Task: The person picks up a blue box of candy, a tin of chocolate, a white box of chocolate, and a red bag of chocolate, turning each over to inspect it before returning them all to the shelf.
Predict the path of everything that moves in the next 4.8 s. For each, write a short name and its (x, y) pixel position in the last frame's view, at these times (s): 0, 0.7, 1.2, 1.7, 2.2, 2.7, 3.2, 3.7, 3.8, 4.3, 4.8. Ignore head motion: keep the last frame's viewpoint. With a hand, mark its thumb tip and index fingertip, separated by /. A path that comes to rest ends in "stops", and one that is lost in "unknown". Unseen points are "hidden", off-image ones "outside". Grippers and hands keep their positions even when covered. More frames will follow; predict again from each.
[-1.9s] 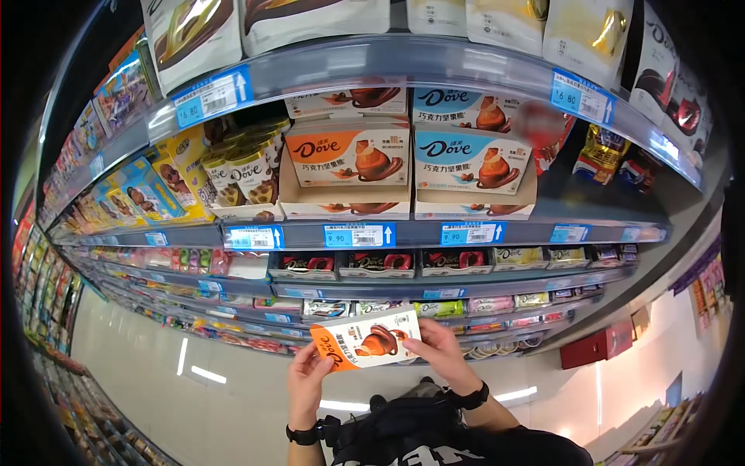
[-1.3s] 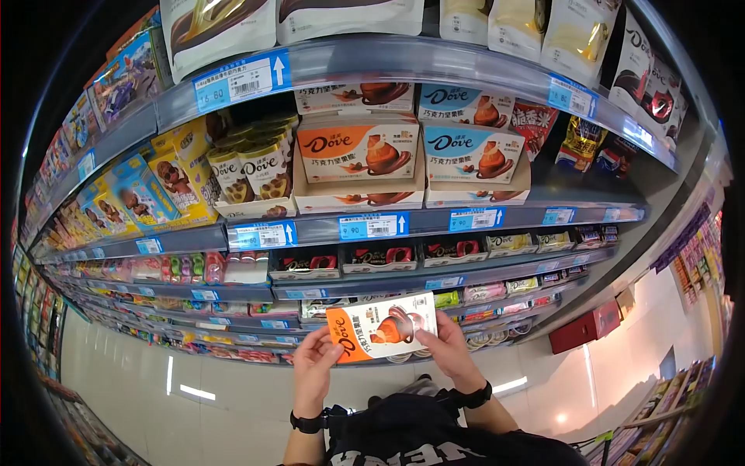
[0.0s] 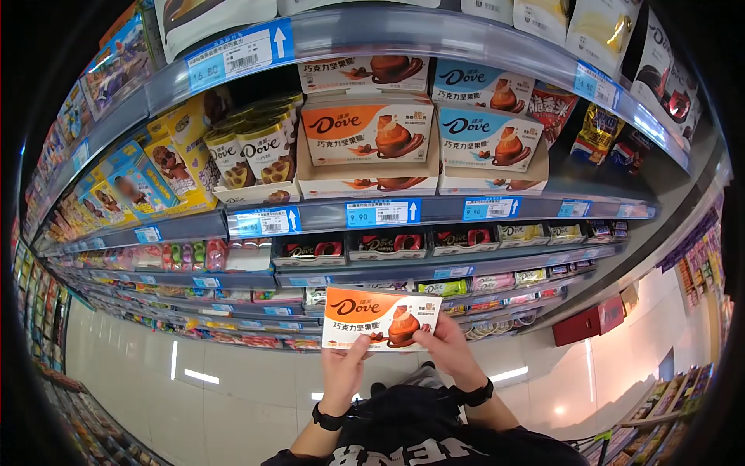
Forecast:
orange and white Dove chocolate box: (381, 319) (388, 320) (379, 325) (363, 335) (377, 359) (370, 342) (392, 349) (379, 338) stops
left hand: (363, 337)/(355, 319) (354, 334)/(341, 311) (331, 334)/(320, 312) (326, 326)/(321, 307) (369, 344)/(379, 336) (341, 339)/(344, 330) (316, 353)/(353, 326) (342, 364)/(343, 328) (336, 358)/(338, 327) (329, 347)/(326, 326) (318, 339)/(325, 331)
right hand: (415, 333)/(416, 306) (424, 328)/(424, 302) (435, 334)/(422, 306) (408, 370)/(392, 333) (375, 363)/(396, 330) (405, 342)/(405, 316) (405, 343)/(397, 315) (413, 344)/(407, 311) (416, 341)/(408, 310) (430, 325)/(410, 322) (431, 319)/(416, 314)

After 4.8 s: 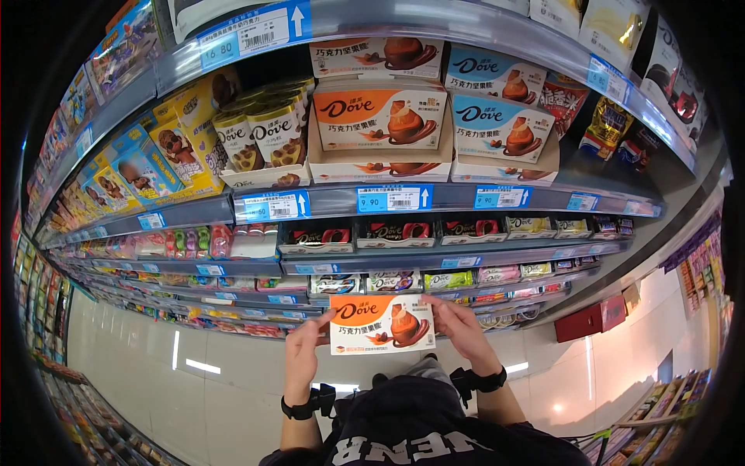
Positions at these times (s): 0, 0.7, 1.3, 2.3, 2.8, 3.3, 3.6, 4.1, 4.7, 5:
orange and white Dove chocolate box: (382, 324) (391, 165) (379, 130) stops
left hand: (325, 327)/(332, 319) (318, 230)/(276, 184) (337, 189)/(335, 140) (370, 182)/(360, 158) (375, 349)/(349, 340) outside outside outside outside outside
right hand: (439, 309)/(424, 303) (491, 188)/(512, 158) (468, 127)/(466, 109) (405, 180)/(419, 154) (396, 333)/(386, 330) outside outside outside outside outside/(384, 464)

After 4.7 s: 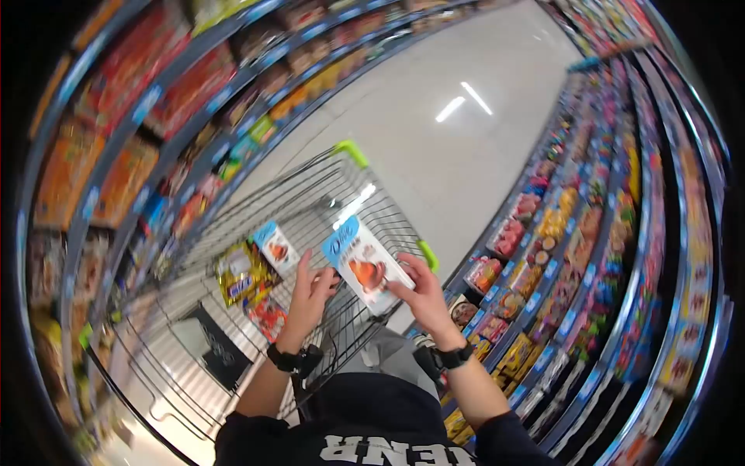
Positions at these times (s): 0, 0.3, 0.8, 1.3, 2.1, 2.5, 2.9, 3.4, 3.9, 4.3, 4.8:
blue and white Dove chocolate box: (368, 266) (495, 376) outside outside outside outside (562, 456) (555, 465) stops
left hand: (329, 274)/(316, 252) (481, 349)/(482, 335) outside/(539, 463) outside outside/(573, 465) outside (564, 459)/(570, 455) (558, 464)/(562, 460) (557, 460)/(560, 454) (558, 458)/(557, 454) (563, 454)/(573, 443)
right hand: (391, 284)/(396, 257) (521, 406)/(528, 386) outside outside outside outside outside outside outside outside outside

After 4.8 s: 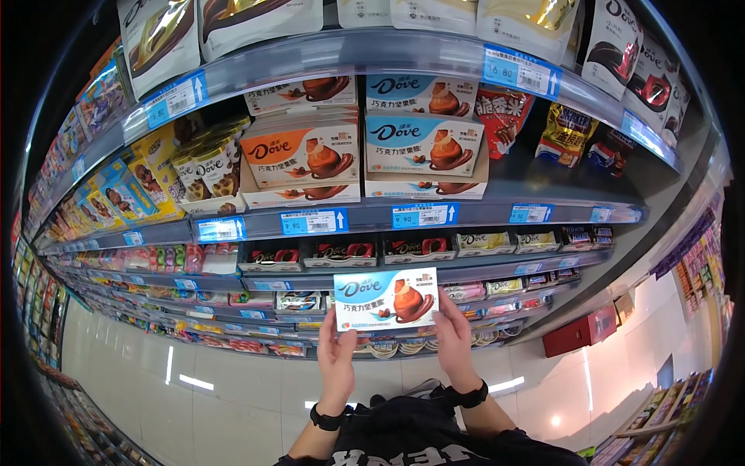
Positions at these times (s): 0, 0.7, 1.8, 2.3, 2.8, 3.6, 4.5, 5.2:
blue and white Dove chocolate box: (387, 299) (391, 326) (383, 346) (395, 330) (405, 342) (447, 156) (431, 142) (431, 140)
left hand: (357, 335)/(336, 308) (389, 368)/(378, 335) (327, 353)/(322, 326) (325, 338)/(342, 334) (324, 331)/(345, 329) (373, 174)/(362, 149) (418, 208)/(419, 182) (418, 217)/(415, 185)
right hand: (434, 316)/(431, 295) (413, 326)/(401, 317) (445, 341)/(444, 320) (460, 325)/(441, 313) (470, 324)/(452, 311) (508, 174)/(517, 149) (426, 186)/(431, 175) (418, 184)/(430, 170)

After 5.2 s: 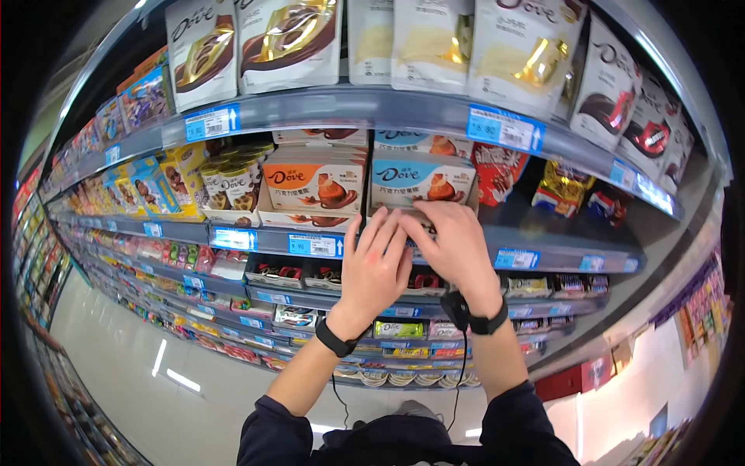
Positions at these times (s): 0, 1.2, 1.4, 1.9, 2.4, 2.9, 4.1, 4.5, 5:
blue and white Dove chocolate box: hidden outside outside outside outside outside (397, 354) (441, 336) (486, 330)
left hand: (405, 252)/(404, 225) outside outside outside outside outside (348, 354)/(351, 350) (396, 339)/(397, 331) (463, 327)/(454, 312)
right hand: (406, 224)/(420, 213) outside outside outside outside outside (441, 360)/(436, 340) (483, 342)/(477, 325) (516, 337)/(516, 319)

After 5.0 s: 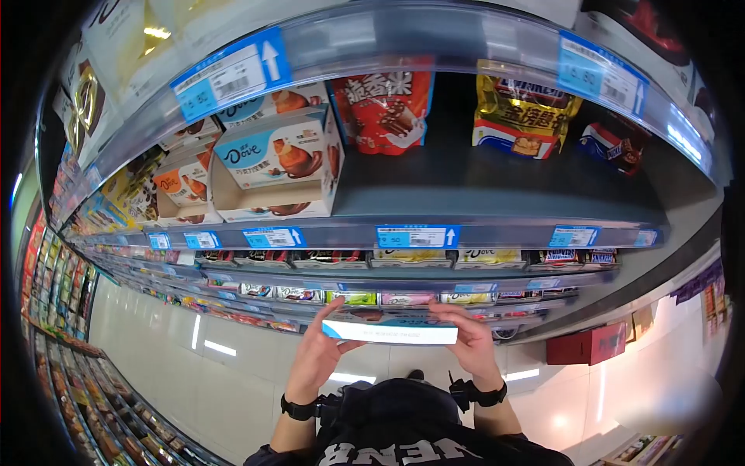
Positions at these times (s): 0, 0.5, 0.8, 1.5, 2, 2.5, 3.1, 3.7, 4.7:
blue and white Dove chocolate box: (390, 326) (402, 333) (364, 328) (266, 341) (279, 368) (289, 354) (287, 338) (278, 343) (181, 204)
left hand: (322, 332)/(342, 302) (351, 346)/(351, 293) (307, 342)/(309, 299) (222, 345)/(224, 320) (262, 367)/(261, 338) (270, 375)/(253, 353) (256, 350)/(247, 327) (262, 344)/(272, 334) (200, 235)/(163, 199)
right hand: (438, 339)/(435, 315) (464, 332)/(451, 315) (419, 342)/(418, 310) (287, 359)/(300, 321) (278, 359)/(283, 327) (317, 337)/(309, 324) (326, 346)/(323, 332) (293, 382)/(284, 351) (274, 199)/(256, 158)

